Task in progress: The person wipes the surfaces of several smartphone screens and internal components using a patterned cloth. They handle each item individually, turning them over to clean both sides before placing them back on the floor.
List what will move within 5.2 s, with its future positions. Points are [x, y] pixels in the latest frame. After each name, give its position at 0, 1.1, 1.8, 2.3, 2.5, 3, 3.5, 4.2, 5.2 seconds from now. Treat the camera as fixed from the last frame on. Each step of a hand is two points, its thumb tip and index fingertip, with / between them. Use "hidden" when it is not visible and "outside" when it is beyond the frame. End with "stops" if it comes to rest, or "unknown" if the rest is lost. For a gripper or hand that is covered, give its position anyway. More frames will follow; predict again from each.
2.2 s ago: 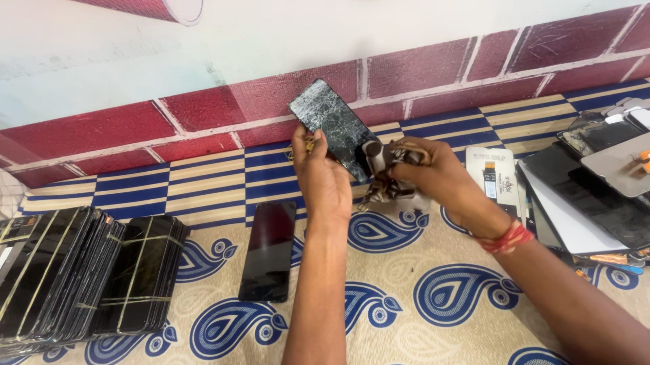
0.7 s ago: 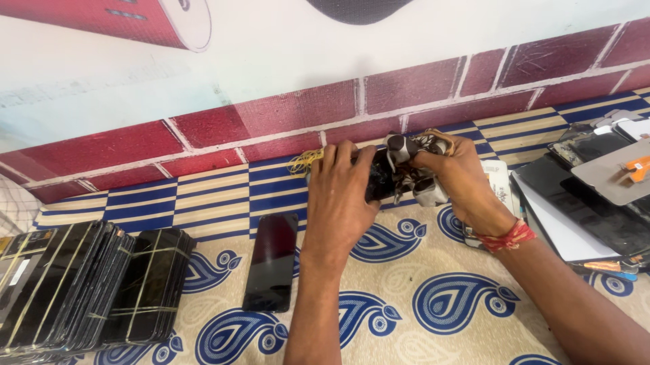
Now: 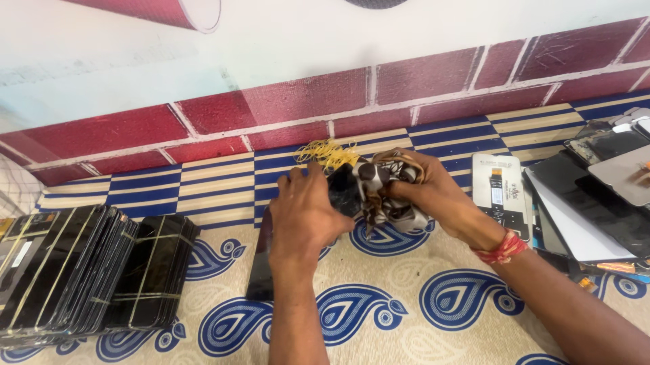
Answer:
cracked phone screen: [335, 193] [277, 248] [285, 252] [292, 249] [293, 250] [279, 250] stops
brown patterned cloth: [388, 193] [360, 217] [353, 229] [354, 227] [355, 227] [373, 199] [414, 170] [421, 159] [476, 134]
left hand: [350, 229]/[312, 165] [302, 242]/[267, 189] [302, 238]/[273, 198] [301, 225]/[280, 195] [309, 227]/[280, 196] [338, 196]/[325, 170] [417, 179]/[405, 141] [404, 154]/[405, 145] [524, 244]/[468, 186]
right hand: [388, 191]/[371, 165] [356, 213]/[333, 187] [356, 235]/[326, 204] [360, 232]/[330, 202] [362, 232]/[331, 201] [373, 198]/[356, 179] [416, 154]/[406, 147] [411, 142]/[404, 143] [470, 123]/[463, 120]

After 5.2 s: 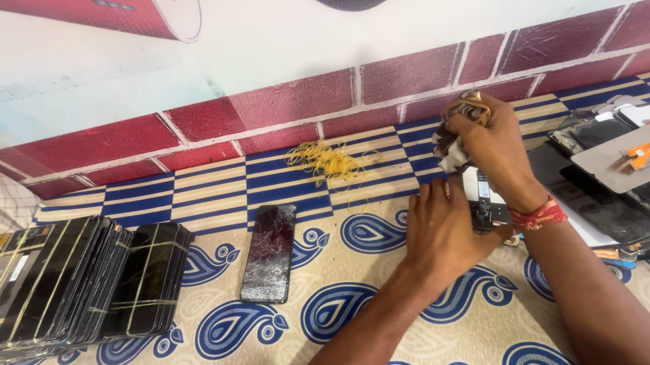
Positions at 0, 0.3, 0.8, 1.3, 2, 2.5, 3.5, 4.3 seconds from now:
brown patterned cloth: [459, 130] [455, 132] [458, 129] [470, 120] [438, 117] [427, 119] [416, 138] [399, 151]
black phone screen with white back and flex cable: [484, 197] [486, 201] [483, 199] [431, 167] [415, 163] [408, 171] [381, 173] [384, 182]
left hand: [511, 236]/[454, 182] [521, 241]/[464, 191] [493, 229]/[452, 184] [429, 196]/[389, 119] [410, 173]/[385, 115] [390, 152]/[385, 112] [330, 149]/[372, 133] [341, 146]/[386, 153]
right hand: [453, 120]/[445, 117] [445, 122]/[439, 121] [449, 120]/[444, 115] [468, 105]/[460, 98] [417, 141]/[427, 97] [405, 150]/[417, 100] [402, 169]/[404, 121] [388, 175]/[385, 135]

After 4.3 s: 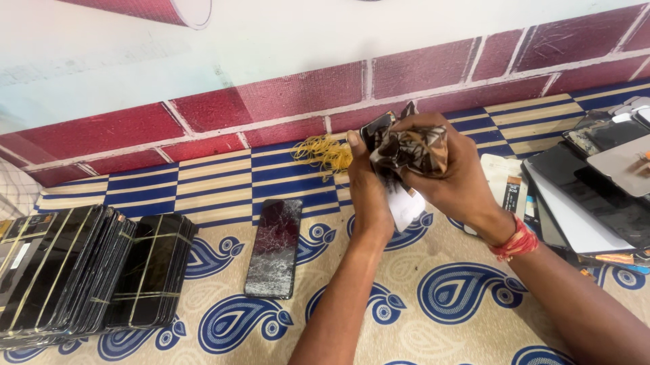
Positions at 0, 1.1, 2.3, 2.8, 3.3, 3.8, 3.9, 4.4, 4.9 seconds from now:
brown patterned cloth: [411, 147] [449, 114] [443, 121] [393, 170] [442, 123] [424, 130] [411, 139] [377, 187] [414, 133]
black phone screen with white back and flex cable: [393, 178] [405, 155] [407, 161] [362, 130] [367, 139] [391, 152] [379, 148] [334, 130] [391, 166]
left hand: [351, 140]/[396, 149] [379, 141]/[417, 148] [382, 141]/[422, 143] [335, 141]/[366, 115] [336, 138]/[361, 119] [361, 135]/[401, 137] [349, 140]/[386, 129] [307, 137]/[339, 113] [376, 137]/[407, 121]
right hand: [399, 171]/[398, 129] [424, 132]/[447, 87] [419, 145]/[449, 96] [384, 191]/[380, 148] [420, 144]/[438, 102] [407, 154]/[425, 107] [401, 166]/[411, 114] [384, 213]/[364, 159] [404, 158]/[415, 108]

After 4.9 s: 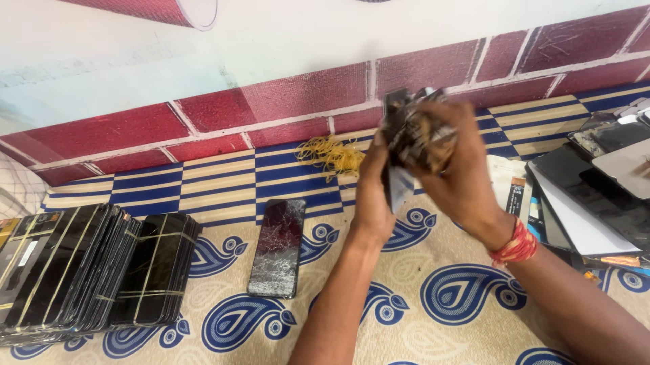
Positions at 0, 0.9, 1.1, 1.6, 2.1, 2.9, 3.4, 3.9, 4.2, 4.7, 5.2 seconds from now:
brown patterned cloth: [419, 134] [395, 179] [401, 165] [471, 117] [444, 123] [426, 136] [444, 122] [465, 113] [443, 128] [409, 159] [431, 135]
black phone screen with white back and flex cable: [396, 167] [343, 134] [345, 135] [364, 140] [389, 146] [389, 161] [397, 170] [417, 175] [408, 180] [393, 177] [408, 182]
left hand: [381, 137]/[413, 122] [312, 137]/[341, 112] [315, 136]/[340, 111] [329, 134]/[365, 110] [356, 135]/[391, 129] [379, 132]/[385, 119] [371, 132]/[414, 137] [400, 136]/[440, 147] [395, 138]/[431, 144] [368, 131]/[408, 144] [393, 145]/[429, 159]
right hand: [409, 159]/[421, 109] [401, 203]/[383, 165] [408, 184]/[396, 150] [458, 129]/[466, 104] [417, 142]/[424, 113] [412, 149]/[420, 117] [426, 139]/[445, 107] [434, 131]/[471, 90] [417, 143]/[447, 104] [405, 178]/[401, 141] [424, 151]/[424, 114]

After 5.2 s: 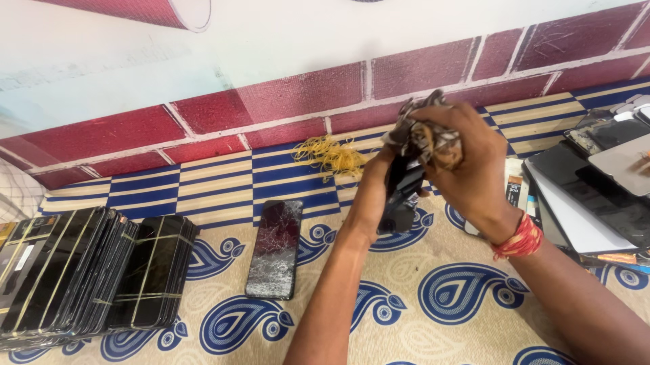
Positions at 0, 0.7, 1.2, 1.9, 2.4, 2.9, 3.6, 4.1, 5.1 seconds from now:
brown patterned cloth: [426, 134] [388, 194] [408, 163] [399, 175] [391, 191] [451, 115] [389, 197] [407, 167] [403, 168]
black phone screen with white back and flex cable: [403, 180] [360, 146] [395, 183] [360, 151] [353, 145] [410, 173] [334, 146] [376, 147] [391, 148]
left hand: [388, 144]/[425, 158] [326, 136]/[365, 130] [371, 136]/[409, 142] [326, 134]/[363, 121] [323, 128]/[367, 137] [391, 140]/[423, 140] [297, 131]/[335, 111] [354, 138]/[391, 132] [358, 137]/[409, 132]
right hand: [419, 150]/[418, 112] [383, 215]/[366, 182] [393, 175]/[394, 141] [393, 194]/[382, 154] [387, 212]/[369, 178] [425, 132]/[449, 92] [389, 218]/[366, 184] [397, 188]/[389, 149] [393, 189]/[392, 146]

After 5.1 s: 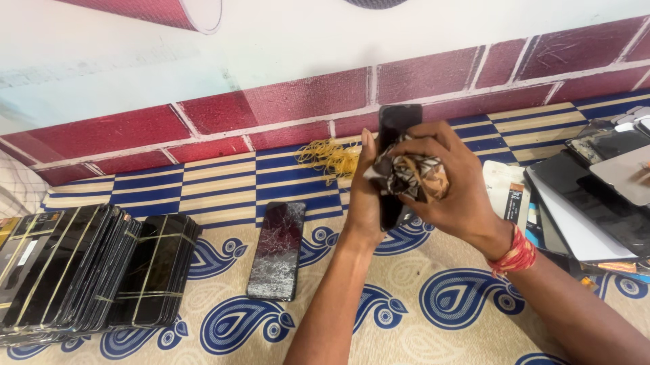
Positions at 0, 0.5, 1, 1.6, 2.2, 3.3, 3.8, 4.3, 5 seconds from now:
brown patterned cloth: [408, 172] [447, 134] [393, 195] [421, 159] [418, 161] [429, 153] [411, 166] [407, 170] [368, 212]
black phone screen with white back and flex cable: [396, 152] [407, 174] [355, 141] [331, 144] [347, 125] [377, 163] [301, 211] [286, 210] [300, 229]
left hand: [364, 140]/[414, 136] [382, 155]/[425, 143] [320, 134]/[366, 118] [287, 142]/[320, 113] [297, 143]/[316, 109] [402, 195]/[371, 114] [385, 195]/[374, 129] [327, 195]/[303, 168] [313, 201]/[285, 177]
right hand: [398, 193]/[398, 150] [426, 147]/[448, 114] [389, 217]/[378, 181] [407, 167]/[402, 142] [406, 168]/[402, 147] [418, 165]/[418, 133] [404, 178]/[397, 148] [394, 182]/[393, 152] [362, 230]/[345, 190]

